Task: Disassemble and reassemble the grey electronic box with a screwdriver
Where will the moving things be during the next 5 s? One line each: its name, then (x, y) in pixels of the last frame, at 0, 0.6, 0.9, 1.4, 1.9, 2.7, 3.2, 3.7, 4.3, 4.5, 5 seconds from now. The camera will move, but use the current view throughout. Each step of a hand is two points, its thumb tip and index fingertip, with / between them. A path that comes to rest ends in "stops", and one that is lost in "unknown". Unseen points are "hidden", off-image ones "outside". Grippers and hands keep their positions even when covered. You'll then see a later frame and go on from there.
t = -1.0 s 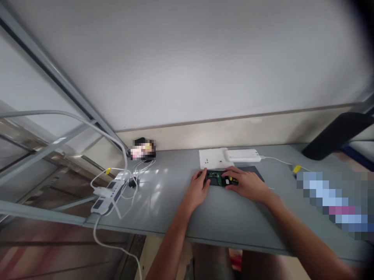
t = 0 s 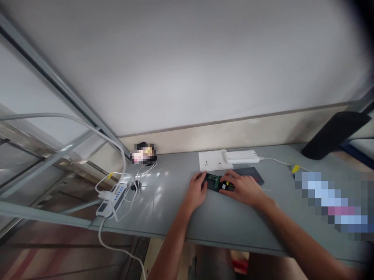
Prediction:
black and yellow screwdriver: (231, 185) (228, 184) (228, 187) (226, 187) (227, 187) (239, 165) (240, 164) (236, 161) stops
green circuit board: (216, 182) (215, 181) (215, 182) (214, 182) (213, 181) (219, 181) (223, 181) stops
left hand: (205, 182)/(207, 171) (203, 183)/(206, 171) (203, 183)/(206, 171) (203, 184)/(206, 172) (207, 185)/(207, 172) (215, 189)/(212, 174) (225, 189)/(224, 173) (227, 188)/(226, 171) (215, 173)/(216, 167) (214, 172)/(215, 167) (212, 171)/(213, 171)
right hand: (222, 189)/(222, 183) (221, 188)/(221, 181) (221, 190)/(220, 182) (220, 189)/(219, 183) (221, 188)/(219, 182) (240, 156)/(235, 160) (242, 156)/(238, 161) (238, 155)/(235, 159) (244, 152)/(238, 159) stops

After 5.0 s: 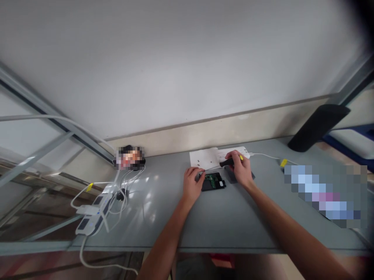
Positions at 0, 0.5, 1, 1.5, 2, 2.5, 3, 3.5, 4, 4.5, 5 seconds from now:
black and yellow screwdriver: (227, 163) (228, 163) (228, 162) (228, 162) (228, 162) (230, 165) (228, 167) (225, 165) (221, 164) (219, 166) (220, 162)
left hand: (204, 173)/(205, 172) (205, 173)/(205, 172) (205, 173)/(205, 173) (205, 173)/(206, 173) (206, 173)/(206, 173) (219, 187)/(215, 172) (218, 189)/(217, 172) stops
right hand: (232, 151)/(227, 160) (232, 152)/(228, 160) (233, 150)/(228, 160) (233, 150)/(228, 159) (232, 151)/(228, 158) (232, 156)/(232, 159) (228, 160)/(228, 161) (222, 161)/(220, 161) (218, 160)/(215, 163) (216, 161)/(216, 165) (224, 154)/(214, 158)

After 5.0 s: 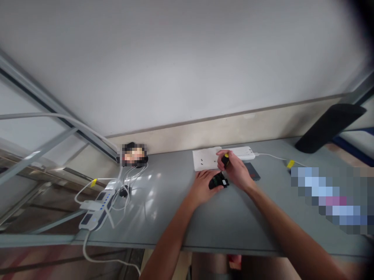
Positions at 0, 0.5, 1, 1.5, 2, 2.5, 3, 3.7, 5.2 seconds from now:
left hand: (223, 188)/(222, 173) (222, 187)/(222, 175) (222, 188)/(220, 180) (222, 188)/(219, 180) (222, 189)/(219, 178) (222, 188)/(219, 178) (222, 188)/(219, 177) (222, 188)/(219, 177) (204, 172)/(207, 166)
right hand: (230, 153)/(219, 157) (234, 151)/(226, 157) (234, 153)/(233, 159) (234, 152)/(230, 155) (230, 155)/(230, 155) (230, 156)/(234, 157) (228, 154)/(232, 156) (237, 148)/(229, 153) (230, 155)/(230, 154)

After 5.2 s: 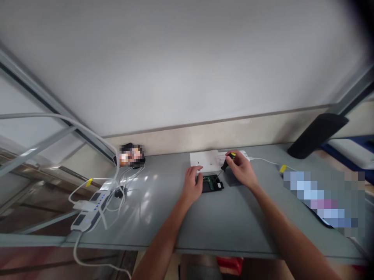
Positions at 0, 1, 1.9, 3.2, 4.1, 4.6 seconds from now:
black and yellow screwdriver: (226, 164) (225, 158) (222, 161) (220, 166) (205, 163) (207, 163)
left hand: (200, 174)/(203, 169) (199, 173)/(201, 170) (201, 173)/(202, 174) (198, 174)/(201, 174) (199, 177)/(204, 180) (200, 177)/(204, 180)
right hand: (225, 158)/(226, 157) (230, 154)/(229, 153) (227, 155)/(225, 154) (222, 160)/(222, 159) (203, 160)/(202, 160) (206, 155)/(201, 155)

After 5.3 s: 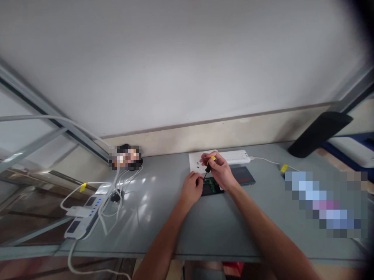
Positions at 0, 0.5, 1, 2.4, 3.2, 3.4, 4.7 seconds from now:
right hand: (209, 158)/(209, 159) (208, 159)/(208, 160) (205, 161)/(205, 164) (213, 156)/(208, 161) (211, 159)/(212, 162) (215, 155)/(213, 161) (218, 154)/(215, 159)

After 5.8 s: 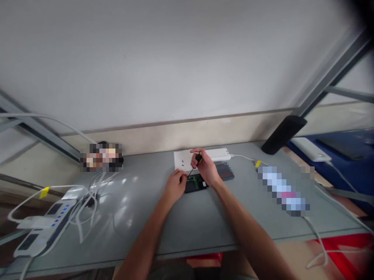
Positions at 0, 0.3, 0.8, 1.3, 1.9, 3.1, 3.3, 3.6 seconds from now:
black and yellow screwdriver: (198, 160) (196, 164) (198, 159) (196, 163) (223, 180) (212, 199) (213, 201) (235, 177)
dark grey box lid: (224, 172) (224, 172) (224, 172) (224, 172) (216, 172) (202, 181) stops
left hand: (184, 175)/(189, 177) (183, 175)/(188, 177) (183, 175)/(189, 178) (184, 175)/(188, 179) (190, 179)/(192, 175) (197, 197)/(194, 171) (198, 198)/(194, 171) (196, 194)/(195, 176)
right hand: (203, 149)/(193, 154) (198, 154)/(197, 160) (204, 149)/(194, 153) (195, 155)/(193, 157) (221, 181)/(216, 173) (216, 198)/(203, 196) (213, 199)/(202, 196) (237, 170)/(235, 169)

